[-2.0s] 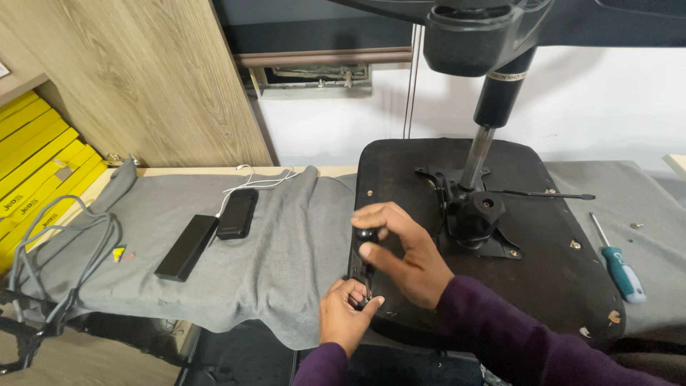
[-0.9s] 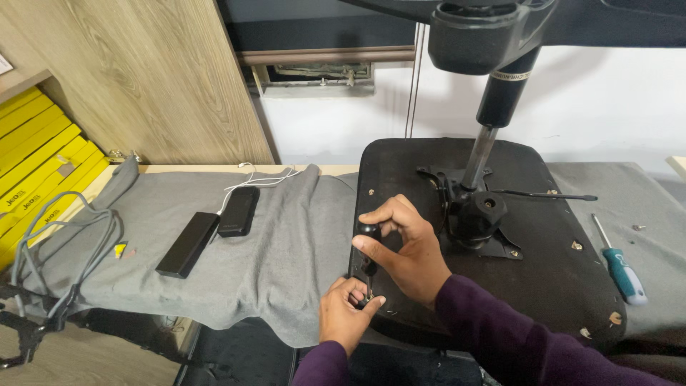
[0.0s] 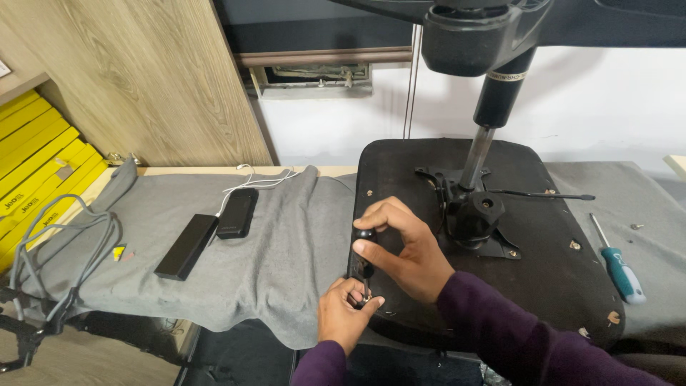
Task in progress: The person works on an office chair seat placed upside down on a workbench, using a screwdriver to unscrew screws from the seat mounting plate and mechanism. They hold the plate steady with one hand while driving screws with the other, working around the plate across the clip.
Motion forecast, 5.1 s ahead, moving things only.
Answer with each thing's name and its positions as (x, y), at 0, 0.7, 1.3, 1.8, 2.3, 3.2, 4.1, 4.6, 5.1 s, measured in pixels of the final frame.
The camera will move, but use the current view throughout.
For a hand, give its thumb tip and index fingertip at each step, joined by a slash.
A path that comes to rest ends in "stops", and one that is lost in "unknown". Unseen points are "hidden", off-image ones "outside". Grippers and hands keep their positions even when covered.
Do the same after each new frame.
right hand: (360, 249)/(361, 233) (370, 238)/(367, 223) (360, 251)/(362, 231) (357, 245)/(357, 226) (362, 236)/(352, 220) (353, 245)/(358, 225) (373, 227)/(361, 211) (351, 243)/(353, 224) (349, 246)/(353, 224)

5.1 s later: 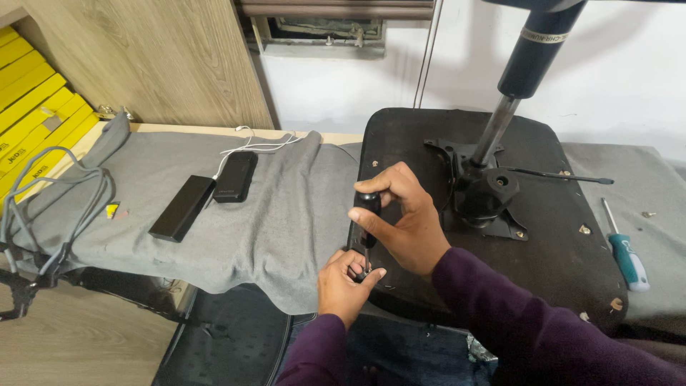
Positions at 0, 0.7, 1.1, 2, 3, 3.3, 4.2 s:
right hand: (353, 217)/(358, 194) (361, 214)/(365, 190) (365, 208)/(358, 188) (354, 217)/(356, 193) stops

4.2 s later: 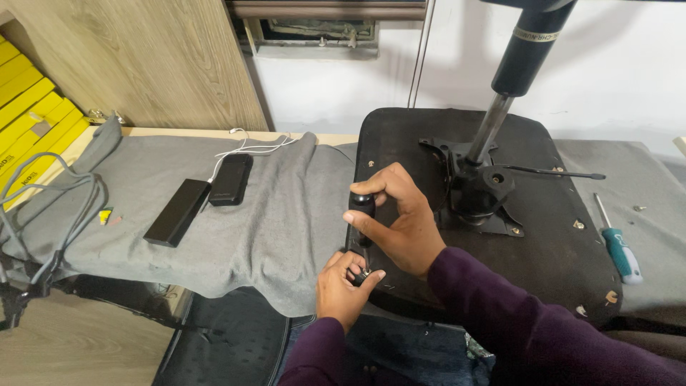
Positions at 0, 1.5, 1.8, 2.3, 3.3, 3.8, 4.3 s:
right hand: (350, 219)/(353, 196) (354, 214)/(352, 197) (364, 205)/(355, 190) (366, 207)/(355, 191) (358, 211)/(359, 186) (364, 205)/(356, 188) (364, 209)/(364, 190)

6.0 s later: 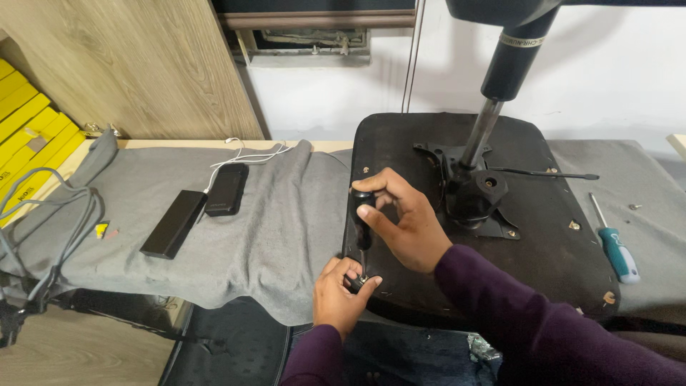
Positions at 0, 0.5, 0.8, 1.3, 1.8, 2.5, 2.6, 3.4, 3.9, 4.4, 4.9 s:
right hand: (361, 214)/(357, 196) (366, 211)/(361, 191) (355, 215)/(357, 194) (352, 220)/(342, 198) (349, 224)/(350, 199) (352, 227)/(356, 197) (358, 223)/(354, 194) (360, 222)/(351, 198) (349, 227)/(357, 200) (352, 224)/(353, 201) (359, 221)/(353, 197)

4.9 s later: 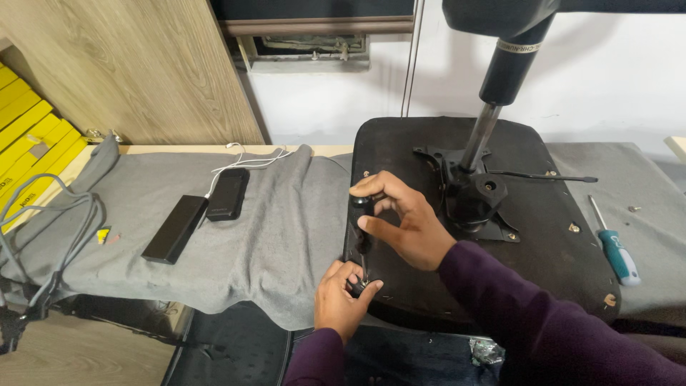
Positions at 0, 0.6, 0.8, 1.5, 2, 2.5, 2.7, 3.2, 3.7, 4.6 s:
black-handled screwdriver: (362, 228) (364, 228) (365, 228) (371, 232) (376, 236) (426, 226) (495, 215) (592, 220) (625, 222) (534, 218)
small black plastic part with screw: (355, 287) (354, 288) (354, 288) (354, 289) (356, 287) (353, 286) (356, 284) (387, 266) (396, 264) hidden
left hand: (380, 285)/(361, 281) (379, 285)/(360, 281) (379, 284)/(361, 280) (378, 284)/(360, 279) (376, 285)/(361, 279) (373, 281)/(361, 279) (376, 274)/(363, 277) (404, 262)/(396, 260) (409, 263)/(401, 257) (418, 261)/(408, 231)
right hand: (360, 224)/(354, 200) (358, 229)/(353, 199) (362, 222)/(355, 197) (369, 232)/(360, 198) (364, 239)/(371, 203) (419, 216)/(436, 175) (491, 190)/(513, 157) (628, 198)/(654, 194) (652, 226)/outside (531, 242)/(551, 237)

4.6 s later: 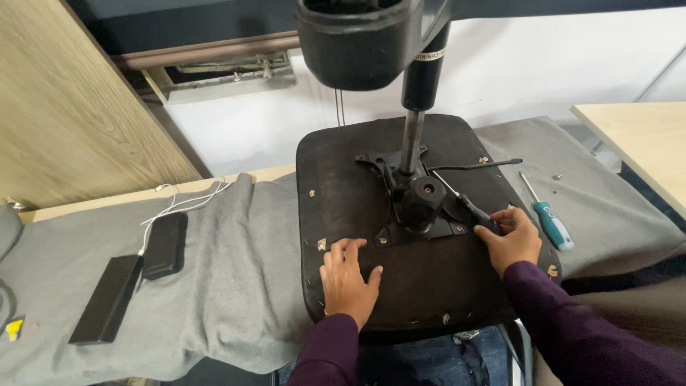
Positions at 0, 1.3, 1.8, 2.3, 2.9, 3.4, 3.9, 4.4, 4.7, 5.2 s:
small black plastic part with screw: hidden hidden (371, 238) (362, 222) (360, 221) stops
left hand: (379, 270)/(363, 243) (409, 260)/(377, 223) (382, 228)/(372, 221) (371, 208)/(368, 208) stops
right hand: (478, 227)/(495, 219) (482, 206)/(490, 208) (526, 172)/(530, 172) (536, 176)/(550, 183) (544, 190)/(561, 198) (547, 201)/(557, 203) (543, 210)/(566, 186) (555, 196)/(558, 187) (580, 182)/(584, 184) (508, 117)/(507, 111)

